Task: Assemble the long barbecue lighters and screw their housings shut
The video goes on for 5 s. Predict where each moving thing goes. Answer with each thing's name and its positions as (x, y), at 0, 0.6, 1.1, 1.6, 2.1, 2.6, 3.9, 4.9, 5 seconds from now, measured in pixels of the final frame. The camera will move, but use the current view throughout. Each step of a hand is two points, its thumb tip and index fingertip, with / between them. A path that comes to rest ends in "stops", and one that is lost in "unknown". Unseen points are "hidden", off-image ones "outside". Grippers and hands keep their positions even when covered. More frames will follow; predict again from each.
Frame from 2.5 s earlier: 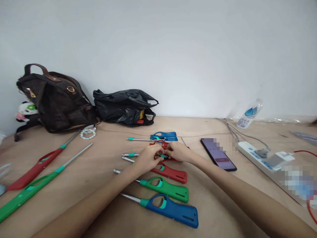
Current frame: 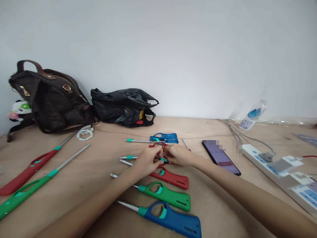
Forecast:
right hand: (168, 158)/(167, 159) (169, 156)/(168, 158) (166, 156)/(166, 159) (169, 158)/(168, 159) (169, 158)/(165, 159) (169, 157)/(166, 158) (173, 158)/(170, 160) (175, 165)/(170, 166) (176, 165)/(171, 167)

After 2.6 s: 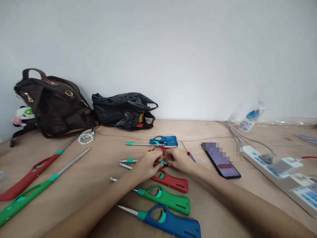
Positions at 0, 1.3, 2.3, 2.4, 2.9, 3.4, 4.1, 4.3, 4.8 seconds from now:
left hand: (159, 164)/(159, 165) (159, 164)/(160, 164) (157, 164)/(163, 166) (158, 163)/(164, 165) (152, 166)/(154, 166) (152, 162)/(153, 164) (151, 160)/(152, 161) (149, 157)/(152, 155) (151, 151)/(151, 149)
right hand: (169, 160)/(166, 161) (173, 161)/(170, 163) (175, 168)/(170, 169) (176, 168)/(171, 170) (173, 169)/(170, 171) (174, 155)/(175, 160) (178, 148)/(174, 150) (181, 147)/(175, 146) (180, 153)/(174, 149)

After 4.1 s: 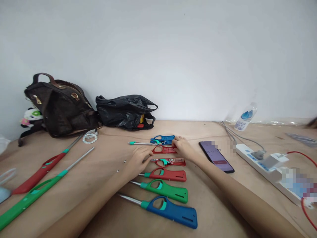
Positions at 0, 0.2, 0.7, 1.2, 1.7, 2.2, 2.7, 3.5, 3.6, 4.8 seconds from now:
red lighter housing cover: (165, 150) (165, 147) (165, 148) (169, 159) stops
left hand: (152, 157)/(153, 158) (150, 154)/(153, 153) (152, 148)/(152, 146) (152, 157)/(156, 156) (154, 160)/(157, 158) (153, 161)/(157, 158) stops
right hand: (177, 147)/(173, 148) (179, 146)/(174, 145) (178, 150)/(173, 147) (177, 162)/(174, 157) stops

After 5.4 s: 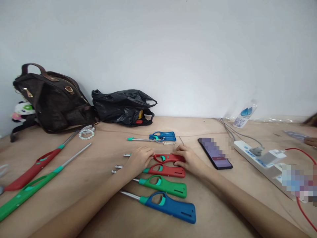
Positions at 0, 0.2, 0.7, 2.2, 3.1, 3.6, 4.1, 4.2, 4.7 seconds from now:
red long barbecue lighter: (161, 159) (162, 159) (162, 158) (165, 161) (174, 153) (175, 151) (168, 164) (167, 165) (167, 159)
red lighter housing cover: (168, 158) (168, 158) (169, 158) (181, 163) (191, 153) (192, 152) (188, 162) (187, 163) (184, 159)
left hand: (152, 156)/(153, 159) (152, 156)/(153, 159) (150, 153)/(154, 156) (161, 161)/(165, 163) (154, 152)/(150, 158) (156, 152)/(150, 153) (163, 165)/(156, 172) (162, 166)/(157, 172) (157, 160)/(155, 163)
right hand: (175, 162)/(172, 157) (176, 161)/(172, 158) (177, 164)/(174, 160) (169, 161)/(168, 163) (179, 152)/(177, 154) (178, 150)/(178, 152) (173, 160)/(172, 166) (173, 161)/(170, 164) (170, 158)/(172, 159)

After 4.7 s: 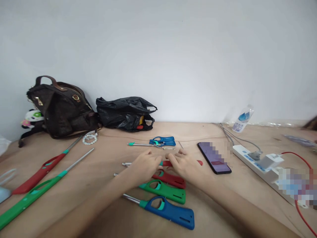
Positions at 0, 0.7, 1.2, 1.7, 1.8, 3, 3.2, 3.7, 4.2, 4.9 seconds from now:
red long barbecue lighter: (167, 163) (158, 162) (155, 162) stops
red lighter housing cover: (183, 163) (170, 161) stops
small red and purple screwdriver: (183, 149) (183, 149) (183, 149) (183, 149) (183, 149) (183, 149) (183, 149) (183, 149) (188, 143) (180, 146)
left hand: (157, 165)/(155, 167) (169, 163)/(169, 165) (168, 162)/(169, 164) stops
right hand: (170, 163)/(171, 163) (179, 160)/(178, 157) (200, 164)/(196, 167) (192, 163)/(190, 166) (187, 162)/(185, 165) (177, 159)/(177, 162) (177, 160)/(177, 162) (173, 156)/(177, 159) (190, 143)/(192, 144) (181, 141)/(180, 141)

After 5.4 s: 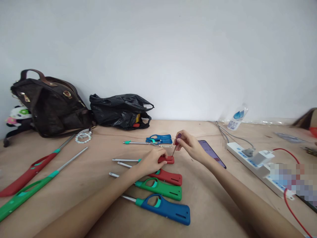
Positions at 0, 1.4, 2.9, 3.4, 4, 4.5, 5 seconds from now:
small red and purple screwdriver: (177, 143) (177, 143) (177, 147) (176, 147) (176, 147) (179, 149) (182, 147)
right hand: (177, 139)/(176, 139) (178, 137)/(179, 138) (175, 144)/(174, 142) (174, 146)/(174, 144) (173, 149)/(174, 147) (175, 147)/(180, 147) (175, 147)/(176, 145)

